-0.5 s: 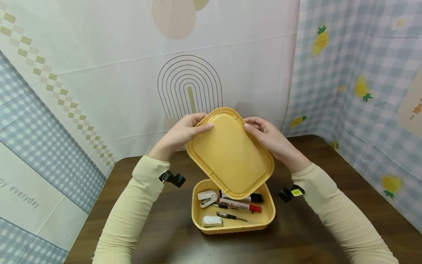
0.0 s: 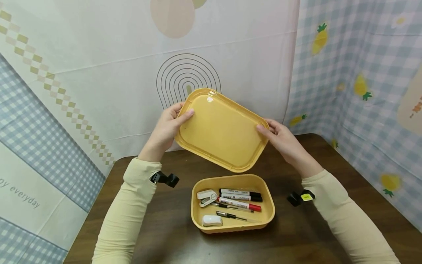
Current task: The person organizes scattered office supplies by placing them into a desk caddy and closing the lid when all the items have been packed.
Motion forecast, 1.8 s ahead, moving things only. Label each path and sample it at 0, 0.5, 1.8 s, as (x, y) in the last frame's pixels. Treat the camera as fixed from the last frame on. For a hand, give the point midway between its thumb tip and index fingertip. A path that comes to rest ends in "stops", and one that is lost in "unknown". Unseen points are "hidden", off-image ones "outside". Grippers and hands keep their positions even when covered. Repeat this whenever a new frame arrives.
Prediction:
left hand: (197, 109) (188, 108) (183, 109)
right hand: (258, 123) (258, 128) (269, 115)

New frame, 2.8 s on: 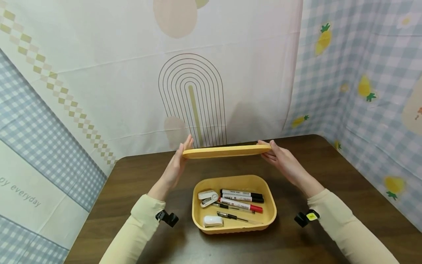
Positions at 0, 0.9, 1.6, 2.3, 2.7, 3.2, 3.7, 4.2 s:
yellow plastic caddy lid: (227, 151) (230, 172) (232, 183) (233, 195) (233, 200) stops
left hand: (189, 139) (194, 162) (198, 172) (201, 177) (204, 180) (208, 183) (202, 193) (201, 196)
right hand: (265, 141) (266, 161) (268, 172) (268, 182) (268, 190) (269, 192) stops

